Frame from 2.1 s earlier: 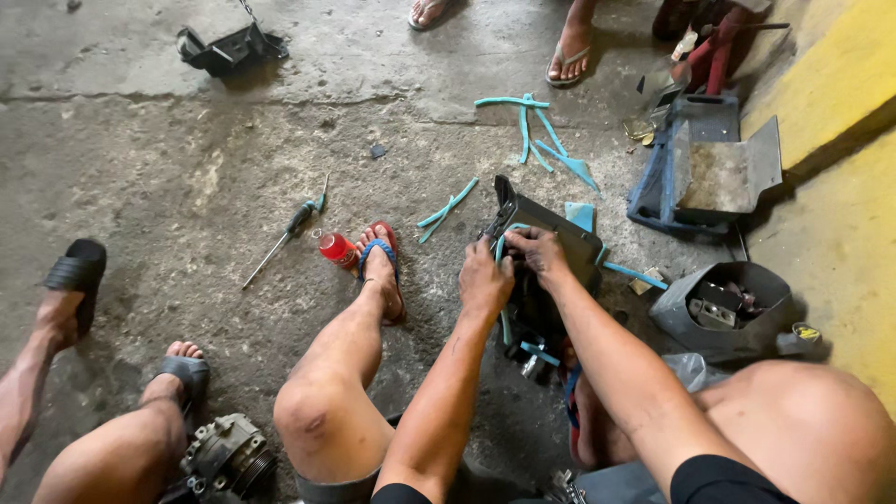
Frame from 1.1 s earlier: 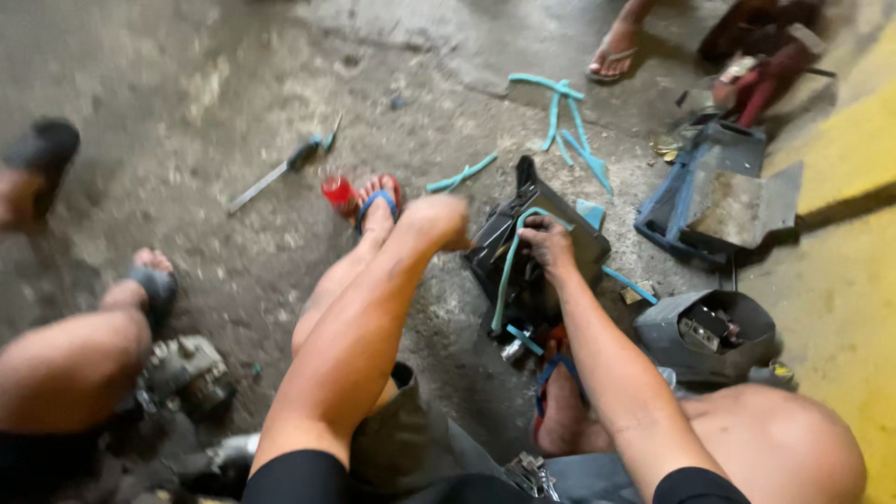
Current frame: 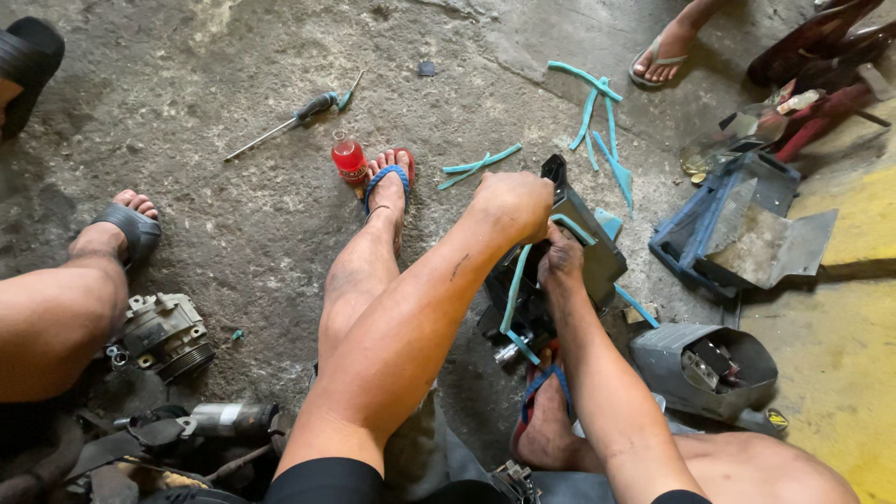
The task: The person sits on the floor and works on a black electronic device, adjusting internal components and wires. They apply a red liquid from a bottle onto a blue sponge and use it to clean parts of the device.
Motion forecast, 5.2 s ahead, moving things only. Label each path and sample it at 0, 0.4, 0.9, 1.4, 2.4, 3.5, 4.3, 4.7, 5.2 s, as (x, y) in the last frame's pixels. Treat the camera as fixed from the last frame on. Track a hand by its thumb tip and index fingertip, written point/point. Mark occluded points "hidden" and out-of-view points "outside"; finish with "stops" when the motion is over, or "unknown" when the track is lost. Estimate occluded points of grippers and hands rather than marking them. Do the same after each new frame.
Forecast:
long teal foam strip: (526, 249) (527, 249) (527, 251) (521, 269) hidden hidden hidden (508, 302) (541, 218)
left hand: (540, 235)/(531, 212) (541, 235)/(532, 214) (539, 240)/(533, 215) (540, 237)/(544, 219) (572, 235)/(577, 221) (582, 245)/(585, 229) (580, 244)/(579, 223) (562, 251)/(560, 228) (524, 234)/(522, 236)
right hand: (546, 222)/(546, 220) (552, 224)/(549, 219) (546, 229)/(544, 223) (547, 230)/(552, 216) (556, 239)/(541, 228) (551, 250)/(542, 243) (535, 257)/(531, 255) (529, 261)/(533, 258) (508, 274)/(511, 278)

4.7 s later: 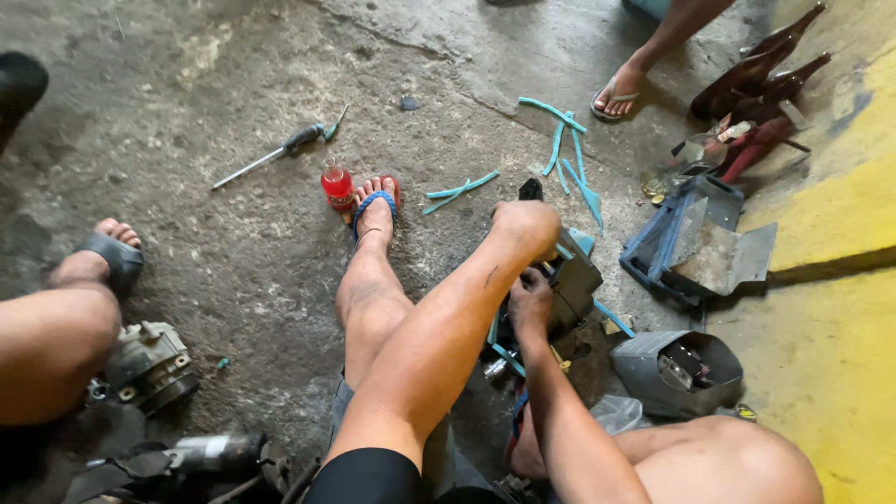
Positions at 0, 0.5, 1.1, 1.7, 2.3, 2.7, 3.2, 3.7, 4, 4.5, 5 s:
long teal foam strip: (497, 311) (522, 232) (500, 239) (504, 240) (506, 236) (503, 237) (497, 237) stops
left hand: (545, 258)/(542, 238) (506, 248)/(505, 250) (490, 253)/(489, 240) (479, 272)/(504, 262) (489, 266)/(488, 267) (488, 266)/(482, 268) (487, 273)/(484, 275) (479, 279)/(482, 277) (479, 276)/(479, 276) (480, 282)/(482, 279) (495, 289)/(493, 286)
right hand: (513, 272)/(516, 270) (495, 285)/(497, 289) (476, 317)/(485, 299) (524, 274)/(531, 269) (532, 268)/(538, 264) (524, 271)/(531, 265) (521, 275)/(527, 270) (520, 276)/(527, 270) (518, 277)/(525, 270) stops

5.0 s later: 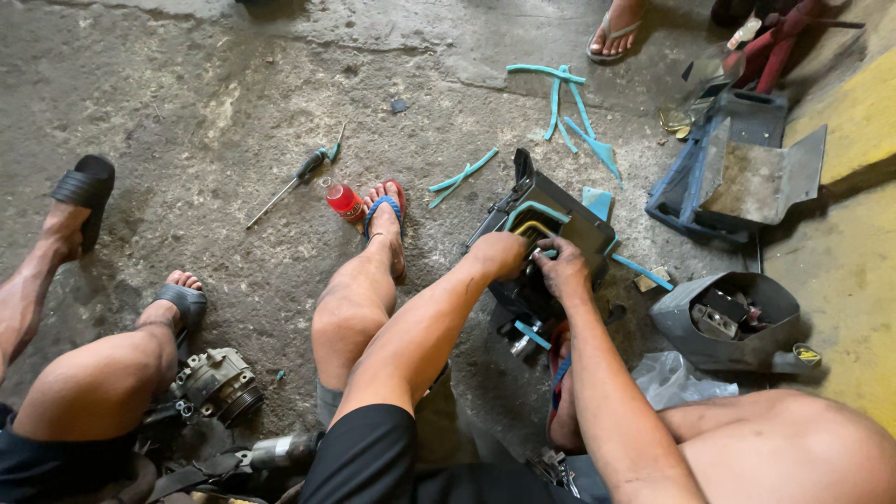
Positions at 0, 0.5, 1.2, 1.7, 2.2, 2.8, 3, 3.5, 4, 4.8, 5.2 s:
long teal foam strip: (508, 220) (510, 220) (509, 218) (507, 219) (508, 219) (509, 219) (509, 219) (510, 219) (512, 218) (522, 208) (510, 228)
left hand: (516, 266)/(515, 263) (521, 269)/(523, 263) (527, 267)/(520, 266) (538, 262)/(524, 263) (539, 266)/(527, 260) (534, 272)/(523, 261) (536, 271)/(523, 263) (534, 264)/(528, 259) (531, 280)/(528, 266) (524, 238)/(526, 236) (496, 229)/(498, 228)
right hand: (534, 254)/(542, 243) (537, 251)/(548, 233) (576, 242)/(565, 240) (574, 242)/(564, 241) (575, 243)/(563, 241) (574, 243)/(564, 242) (574, 243)/(563, 242) (573, 244)/(564, 242) (572, 245)/(564, 244) (590, 205)/(584, 214) (601, 199)/(604, 178)

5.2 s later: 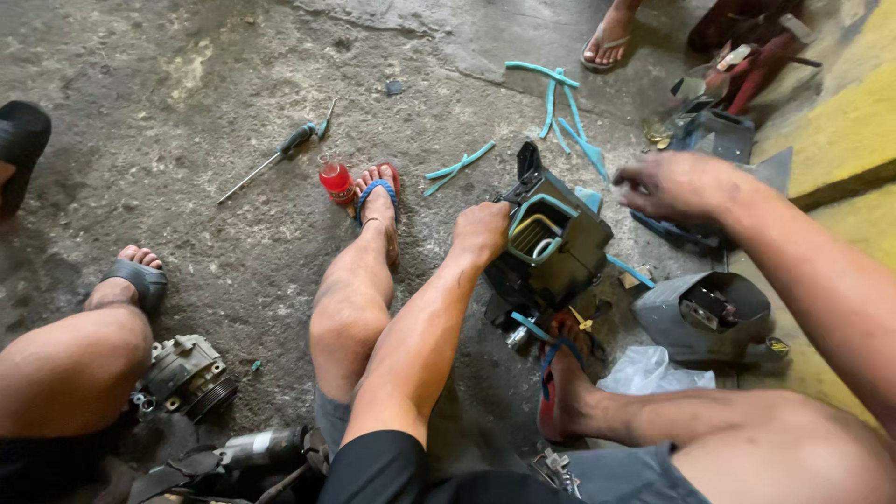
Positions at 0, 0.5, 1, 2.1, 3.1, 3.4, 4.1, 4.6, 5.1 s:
black plastic device housing: (547, 241) (544, 221) (542, 221) (544, 224) (545, 224) (544, 226) (544, 225) stops
left hand: (500, 223)/(501, 222) (488, 251)/(482, 239) (491, 245)/(492, 228) (489, 249)/(493, 233) (508, 241)/(509, 236) (502, 257)/(501, 259) (522, 256)/(521, 248) (512, 262)/(513, 261) (524, 266)/(518, 262)
right hand: (616, 198)/(616, 179) (526, 238)/(527, 227) (502, 251)/(501, 236) (503, 243)/(499, 237) (552, 232)/(544, 219) (559, 237)/(550, 223) (555, 240)/(548, 227) (545, 253)/(536, 242) (603, 219)/(599, 210)

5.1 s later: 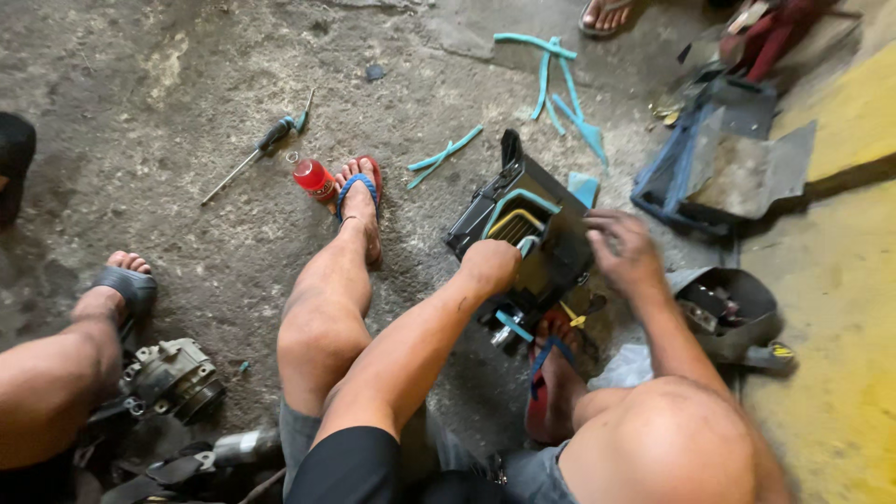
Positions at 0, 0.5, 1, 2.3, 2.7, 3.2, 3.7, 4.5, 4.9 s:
left hand: (512, 277)/(506, 272) (536, 250)/(531, 244) (533, 249)/(529, 241) (536, 248)/(528, 239) (539, 248)/(530, 241) (540, 245)/(531, 240) (520, 276)/(509, 262) (515, 266)/(511, 242) (515, 254)/(516, 249)
right hand: (594, 234)/(591, 223) outside/(888, 359) (650, 360)/(645, 327) (654, 363)/(650, 316) (656, 362)/(652, 316) (659, 360)/(657, 317) (653, 362)/(653, 317) (669, 368)/(668, 324) (666, 367)/(664, 323)

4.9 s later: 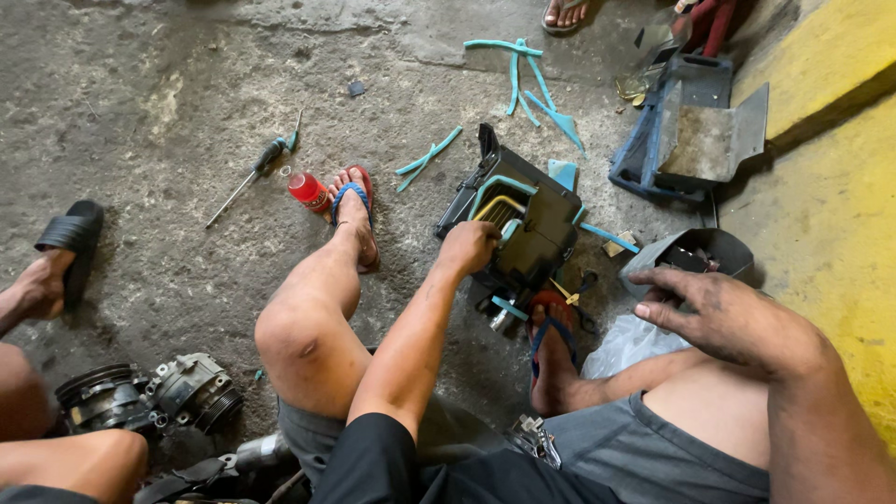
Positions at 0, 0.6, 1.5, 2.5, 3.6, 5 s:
black plastic device housing: (514, 220) (510, 220) (491, 258) (488, 233) (483, 196) (488, 209)
long teal foam strip: (476, 203) (475, 204) (465, 261) (462, 241) (451, 218) (450, 215)
left hand: (496, 242)/(497, 238) (498, 250)/(502, 242) (490, 166)/(487, 161) (446, 248)/(431, 227) (454, 248)/(435, 203) (469, 246)/(461, 245)
right hand: (635, 310)/(631, 275) (632, 307)/(626, 275) (616, 337)/(611, 298) (547, 244)/(547, 227) (470, 243)/(463, 233) (476, 243)/(471, 239)

